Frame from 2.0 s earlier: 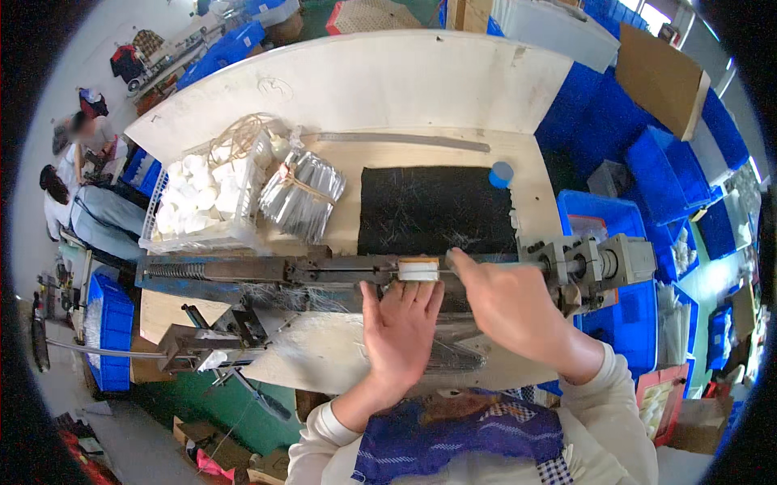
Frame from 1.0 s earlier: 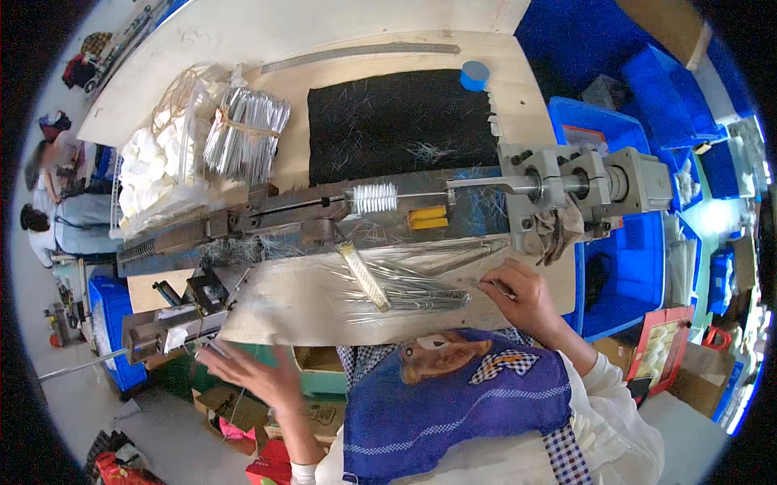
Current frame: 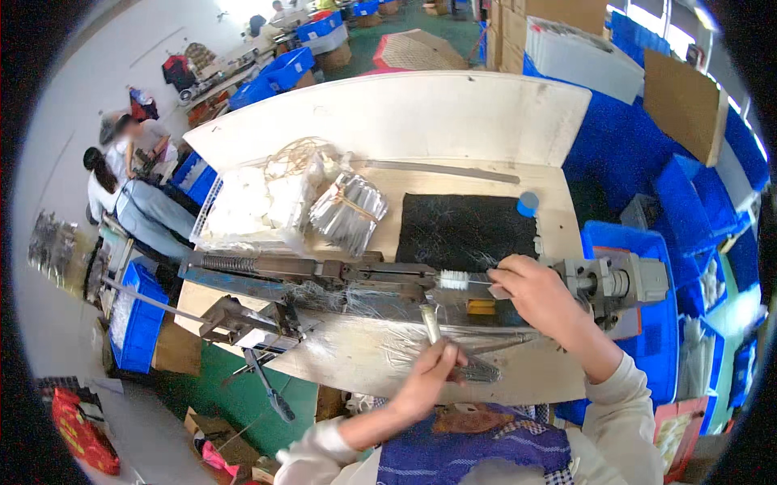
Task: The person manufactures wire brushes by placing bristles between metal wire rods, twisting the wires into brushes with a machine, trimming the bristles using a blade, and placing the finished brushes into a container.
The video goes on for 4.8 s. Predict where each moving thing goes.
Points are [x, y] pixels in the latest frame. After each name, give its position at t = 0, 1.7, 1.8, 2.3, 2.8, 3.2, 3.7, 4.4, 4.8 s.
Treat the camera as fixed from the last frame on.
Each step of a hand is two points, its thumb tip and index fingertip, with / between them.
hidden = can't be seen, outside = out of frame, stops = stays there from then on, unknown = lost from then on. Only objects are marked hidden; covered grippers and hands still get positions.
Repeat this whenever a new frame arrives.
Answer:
yellow bristle holder: [481, 307] [481, 307] [481, 307] [481, 307] [481, 307] [485, 314] [497, 358] [462, 281] [444, 275]
flat metal blade: [499, 291] [433, 282] [434, 281] [429, 283] hidden hidden hidden hidden [484, 235]
cream clamp lever handle: [431, 324] [348, 325] [348, 325] [365, 324] [423, 326] stops
white bristle wire brush: [454, 280] [521, 184] stops
white bristle wire brush: hidden hidden hidden hidden hidden [330, 334] [458, 278] [450, 274] [445, 284]
left hand: [444, 346]/[458, 357] [429, 353]/[428, 353] [420, 344]/[423, 350] [375, 307]/[392, 320] [305, 336]/[321, 343] [340, 340]/[352, 348] [460, 281]/[470, 295] [448, 279]/[463, 294] [404, 273]/[460, 269]
right hand: [506, 291]/[497, 275] [441, 282]/[430, 276] [440, 282]/[432, 276] [440, 287]/[431, 281] [487, 328]/[483, 306] [498, 314]/[498, 298] [523, 340]/[519, 334] [466, 272]/[460, 268] [478, 251]/[473, 230]

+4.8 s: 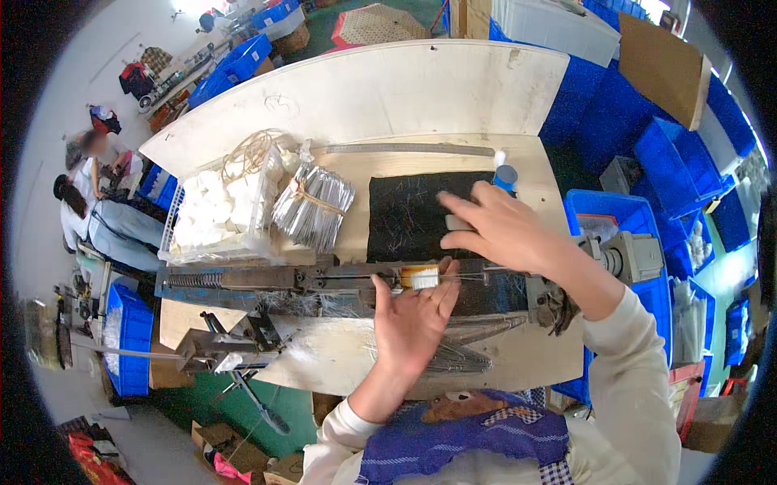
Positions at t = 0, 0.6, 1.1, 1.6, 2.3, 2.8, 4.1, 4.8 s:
yellow bristle holder: [418, 270] [416, 284] [420, 269] [416, 277] [464, 298] stops
flat metal blade: [459, 223] [417, 277] [424, 245] hidden hidden hidden [480, 279] [412, 287]
cream clamp lever handle: [400, 332] [400, 332] [400, 332] [400, 332] [400, 332] [400, 332] [400, 332] [337, 329]
white bristle wire brush: [420, 279] [424, 288] [423, 278] [413, 270] [434, 218] stops
thin metal wire rod: hidden hidden hidden hidden [521, 342] [475, 360] hidden [407, 274]
left hand: [373, 274]/[435, 261] [377, 284]/[427, 267] [370, 282]/[426, 266] [366, 279]/[417, 268] [339, 397]/[308, 368] [330, 402]/[293, 379] [473, 294]/[474, 298] [317, 300]/[358, 313]
right hand: [453, 242]/[446, 218] [435, 277]/[427, 268] [445, 274]/[439, 256] [474, 303]/[462, 264] [537, 350]/[543, 341] [514, 368]/[502, 355] [482, 283]/[484, 271] [428, 287]/[420, 278]

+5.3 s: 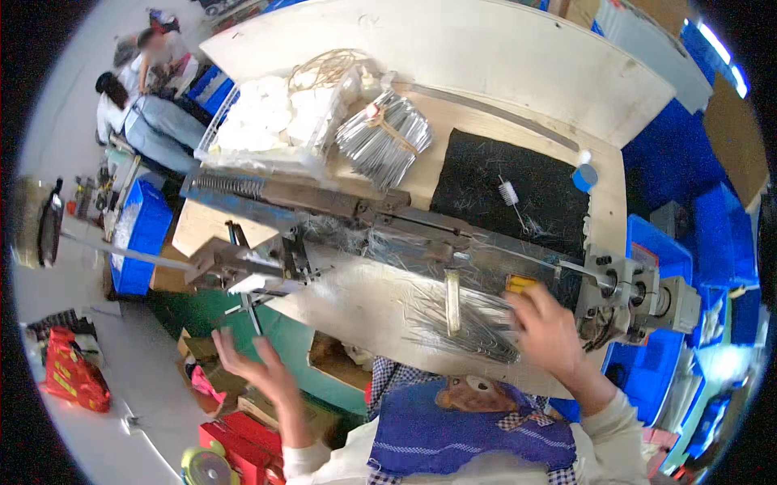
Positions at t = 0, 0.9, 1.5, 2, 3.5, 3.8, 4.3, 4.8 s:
yellow bristle holder: [521, 285] [524, 252] [526, 227] [518, 250] [503, 249] [504, 255] [518, 283] [518, 283]
dark dispenser lever handle: [261, 346] [297, 360] stops
white bristle wire brush: hidden [547, 283] [501, 238] [504, 244] [499, 244] [496, 241] [496, 250] [496, 250]
left hand: [257, 336]/[224, 330] [544, 297]/[540, 317] [501, 249]/[514, 266] [496, 244]/[529, 240] [443, 230]/[504, 236] [472, 246]/[500, 243] [356, 334]/[340, 315] [321, 346]/[294, 317]
right hand: [517, 316]/[516, 294] [526, 273]/[532, 261] [553, 230]/[547, 213] [520, 240]/[512, 238] [538, 291]/[539, 240] [530, 331]/[537, 311] [486, 348]/[496, 338] [575, 331]/[577, 323]

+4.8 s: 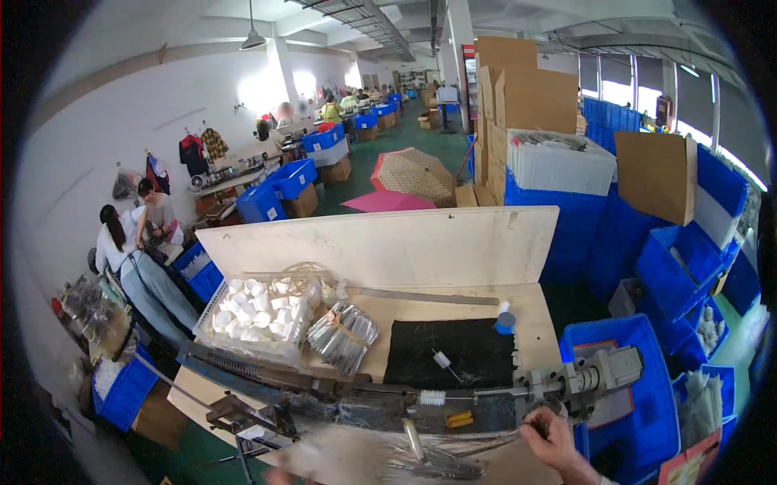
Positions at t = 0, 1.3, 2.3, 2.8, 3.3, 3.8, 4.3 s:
flat metal blade: hidden hidden [446, 395] [417, 399] hidden hidden hidden
cream clamp lever handle: [413, 439] [413, 439] [399, 436] [393, 434] [410, 439] stops
white bristle wire brush: [432, 398] [431, 370] [432, 361] stops
thin metal wire rod: [492, 445] [483, 405] [429, 390] stops
left hand: [308, 483]/[284, 463] [475, 420]/[475, 422] [410, 400]/[413, 390] [407, 424]/[413, 428] [231, 482]/[225, 479] [301, 432]/[317, 438] [464, 415]/[471, 432]
right hand: [515, 434]/[519, 429] [461, 392]/[469, 381] [447, 398]/[440, 390] [430, 400]/[420, 396] [477, 431]/[470, 409] [477, 415]/[473, 403] [473, 418]/[467, 411]

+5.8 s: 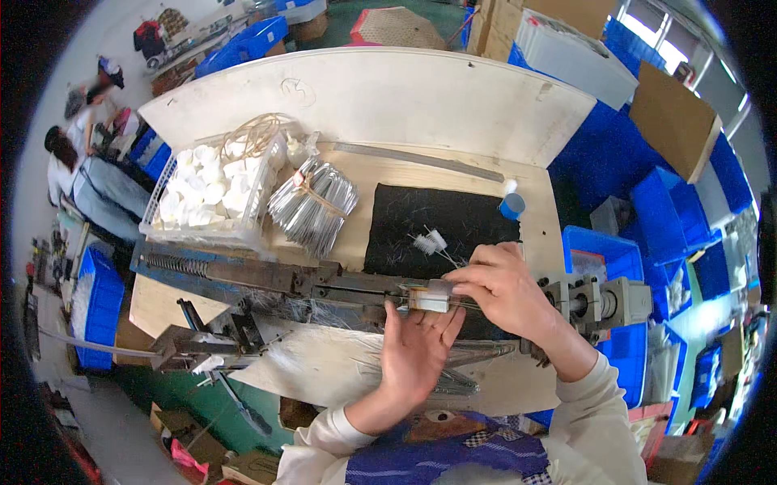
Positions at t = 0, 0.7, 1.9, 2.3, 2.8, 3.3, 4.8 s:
yellow bristle holder: [427, 295] [428, 291] [468, 312] stops
flat metal blade: [437, 292] [459, 264] [516, 377] [499, 357] [466, 318] [439, 319] [449, 367]
dark dispenser lever handle: [256, 421] [256, 421] [217, 420] hidden hidden hidden [255, 423]
white bristle wire brush: [430, 303] [429, 302] [438, 297] [438, 297] [426, 305] [426, 299] [410, 250]
thin metal wire rod: hidden hidden [467, 382] [504, 376] hidden hidden [443, 298]
left hand: [383, 301]/[438, 291] [372, 301]/[432, 293] [226, 412]/[184, 402] [279, 410]/[237, 397] [380, 373]/[386, 365] [341, 400]/[351, 397] [331, 355]/[339, 360]
right hand: [458, 294]/[451, 282] [479, 295]/[469, 268] [503, 385]/[502, 373] [545, 362]/[550, 352] [483, 322]/[477, 310] [461, 317]/[462, 311] [450, 346]/[441, 331]

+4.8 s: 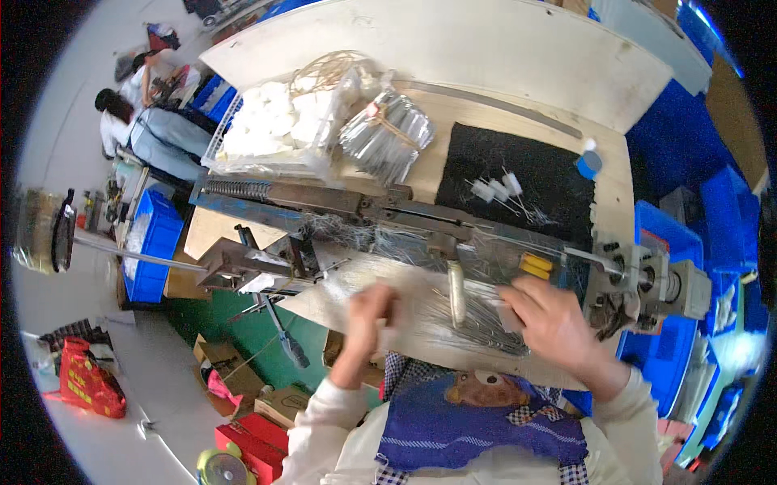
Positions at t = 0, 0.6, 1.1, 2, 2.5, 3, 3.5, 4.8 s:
yellow bristle holder: [535, 266] [573, 305] [496, 229] [504, 230] [497, 226] [508, 238] [529, 269] [529, 269]
flat metal blade: [511, 316] [592, 304] [567, 281] [512, 235] [493, 245] hidden hidden [538, 261]
cream clamp lever handle: [456, 292] [456, 292] [456, 292] [456, 292] [456, 292] [456, 292] [456, 292] [486, 287]
white bristle wire brush: hidden [517, 281] [505, 228] [503, 243] [493, 233] [506, 232] stops
left hand: [391, 288]/[398, 295] [498, 291]/[500, 317] [506, 238]/[519, 256] [454, 231]/[514, 229] [461, 224]/[519, 226] [445, 222]/[504, 228] [510, 285]/[528, 278] [494, 319]/[511, 340]
right hand: [517, 294]/[510, 275] [585, 317]/[592, 299] [528, 230]/[521, 221] [532, 234]/[527, 221] [527, 254]/[511, 237] [552, 274]/[549, 237] [502, 361]/[503, 352] [560, 268]/[550, 247]

